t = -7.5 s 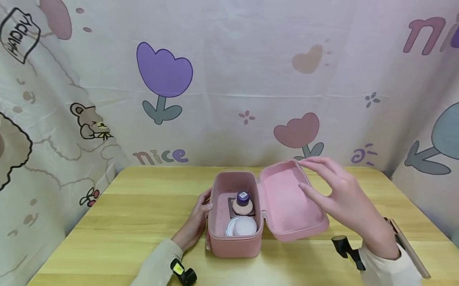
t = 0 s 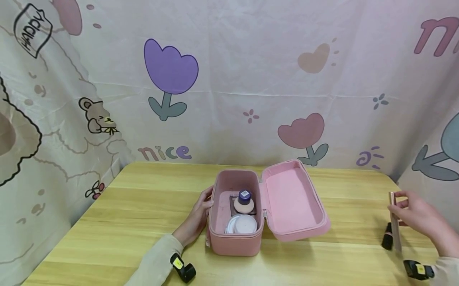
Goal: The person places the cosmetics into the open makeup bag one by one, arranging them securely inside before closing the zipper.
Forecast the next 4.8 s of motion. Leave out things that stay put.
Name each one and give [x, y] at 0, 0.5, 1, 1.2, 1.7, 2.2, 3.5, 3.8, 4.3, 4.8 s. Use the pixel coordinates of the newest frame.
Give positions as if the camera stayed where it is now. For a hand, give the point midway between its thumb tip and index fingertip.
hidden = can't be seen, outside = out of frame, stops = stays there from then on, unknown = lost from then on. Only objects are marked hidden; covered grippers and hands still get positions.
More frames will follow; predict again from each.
slim rose-gold cosmetic tube: hidden [390, 212] [382, 201] [379, 198] [370, 194] [364, 197] [301, 204] [292, 202] [273, 191] [253, 183]

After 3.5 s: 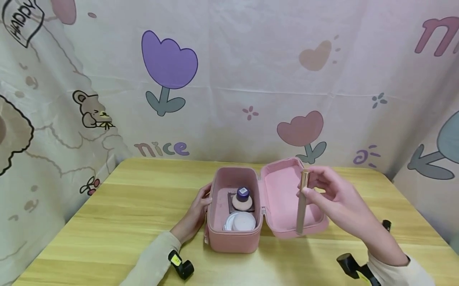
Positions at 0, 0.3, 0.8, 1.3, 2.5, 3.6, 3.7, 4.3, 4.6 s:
slim rose-gold cosmetic tube: [302, 203] [293, 200] [274, 189] [254, 181] [221, 197] [215, 212] stops
right hand: [300, 184] [291, 182] [267, 170] [245, 161] [214, 179] [207, 206] [208, 206] [207, 201] [208, 195]

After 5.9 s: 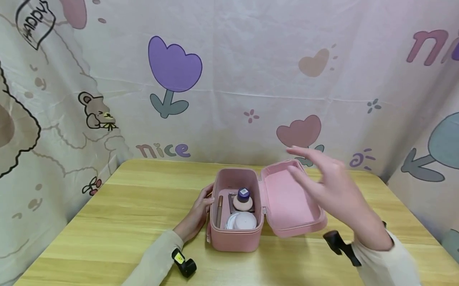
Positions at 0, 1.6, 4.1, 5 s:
right hand: [283, 161] [400, 175] [381, 230] unknown

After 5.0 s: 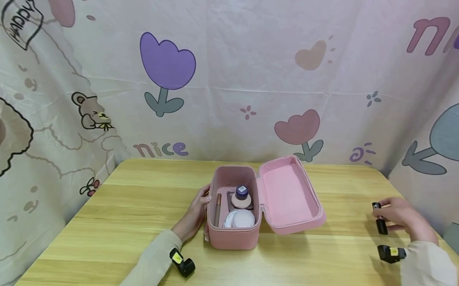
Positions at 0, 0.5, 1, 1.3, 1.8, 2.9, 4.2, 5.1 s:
black lipstick: hidden hidden [384, 206] [371, 202] [367, 195] [342, 188] [291, 182] [255, 179]

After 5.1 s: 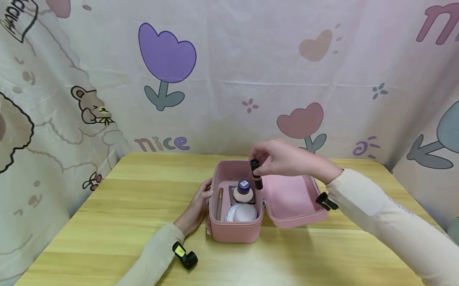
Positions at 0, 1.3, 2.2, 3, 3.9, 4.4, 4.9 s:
black lipstick: [257, 175] [222, 205] [221, 212] stops
right hand: [251, 170] [219, 203] [216, 218] [215, 210] [245, 187] [314, 164] [310, 159]

